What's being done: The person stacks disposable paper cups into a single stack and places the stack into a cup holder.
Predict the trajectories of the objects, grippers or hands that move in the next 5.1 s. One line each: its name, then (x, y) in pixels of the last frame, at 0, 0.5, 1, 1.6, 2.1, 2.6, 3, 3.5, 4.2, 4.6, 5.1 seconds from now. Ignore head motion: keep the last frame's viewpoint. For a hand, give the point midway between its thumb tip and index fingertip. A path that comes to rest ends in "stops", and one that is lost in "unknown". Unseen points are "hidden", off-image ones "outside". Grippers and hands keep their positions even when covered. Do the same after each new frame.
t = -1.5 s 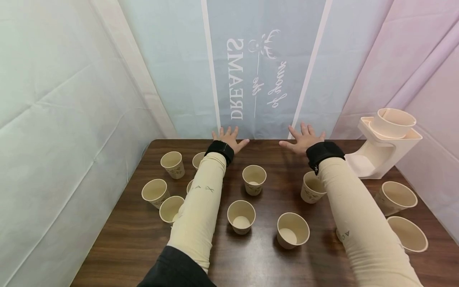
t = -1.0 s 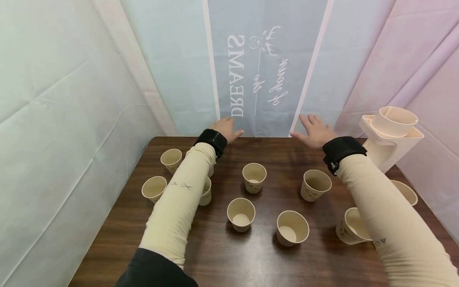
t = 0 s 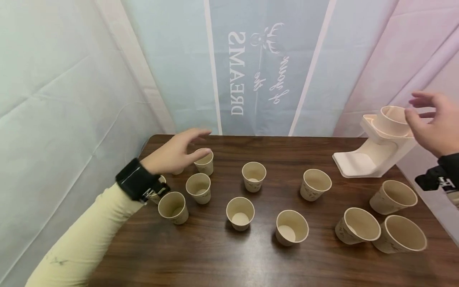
cream plastic cup holder: (384, 144) (384, 144) (384, 144) (380, 143) (376, 143) (350, 141) (330, 142) (315, 141) (307, 141) stops
beige paper cup: (240, 214) (240, 214) (240, 214) (240, 213) (241, 214) (243, 214) (245, 218) (249, 226) (253, 229) stops
left hand: (213, 142) (207, 181) (234, 208) (244, 215) (247, 218) (250, 219) (252, 224) (257, 232) (260, 236) stops

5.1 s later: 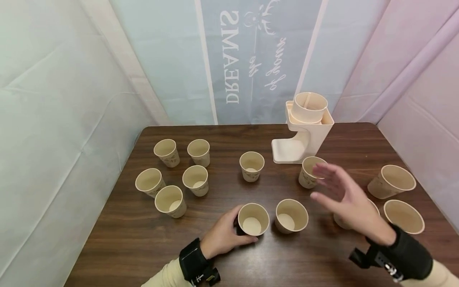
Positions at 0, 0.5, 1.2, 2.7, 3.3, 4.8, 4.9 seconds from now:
beige paper cup: (291, 216) (291, 216) (292, 215) (259, 209) (257, 214) (254, 218) (254, 218)
right hand: (320, 180) (303, 218) (299, 217) (264, 209) (261, 214) (258, 220) (258, 219)

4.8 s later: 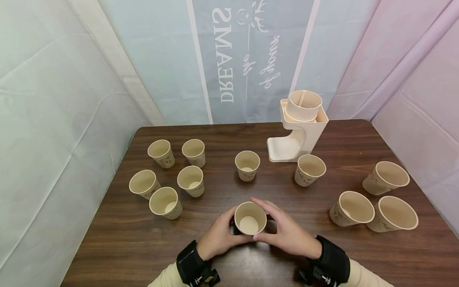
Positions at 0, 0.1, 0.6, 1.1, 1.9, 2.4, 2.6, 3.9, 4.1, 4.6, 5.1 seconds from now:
beige paper cup: (352, 209) (352, 209) (352, 209) (352, 209) (352, 209) (352, 209) (350, 208) (342, 206) stops
right hand: (254, 220) (254, 219) (255, 219) (257, 218) (345, 203) (361, 199) (357, 201) (350, 201) (351, 200) (352, 205) (347, 203)

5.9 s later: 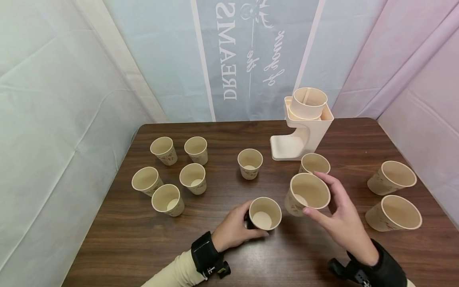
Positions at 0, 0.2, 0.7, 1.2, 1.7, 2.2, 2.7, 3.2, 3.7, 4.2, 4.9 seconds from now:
beige paper cup: (307, 195) (295, 196) (278, 203) (273, 208) (270, 211) stops
right hand: (315, 192) (301, 194) (283, 202) (276, 208) (274, 212) (271, 214) (271, 213) (274, 212) (336, 198) (422, 192) (415, 211)

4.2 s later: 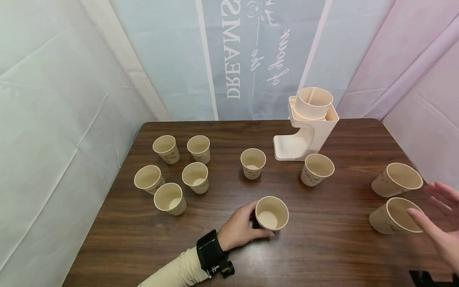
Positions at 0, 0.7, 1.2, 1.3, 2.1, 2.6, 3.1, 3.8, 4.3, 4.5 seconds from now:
beige paper cup: (396, 215) (396, 215) (399, 217) (399, 217) (391, 212) (386, 206) (373, 200) (346, 192) (305, 200) (293, 204)
right hand: (429, 195) (421, 214) (416, 215) (416, 215) (407, 210) (401, 206) (386, 200) (354, 194) (309, 205) (297, 207)

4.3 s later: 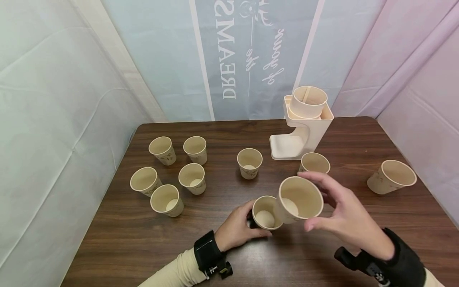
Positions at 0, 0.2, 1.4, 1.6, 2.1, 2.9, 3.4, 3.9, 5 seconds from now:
beige paper cup: (298, 199) (287, 203) (272, 210) stops
right hand: (305, 203) (293, 206) (275, 213) (275, 213) (273, 215) (272, 215) (272, 213) (273, 212) (371, 157)

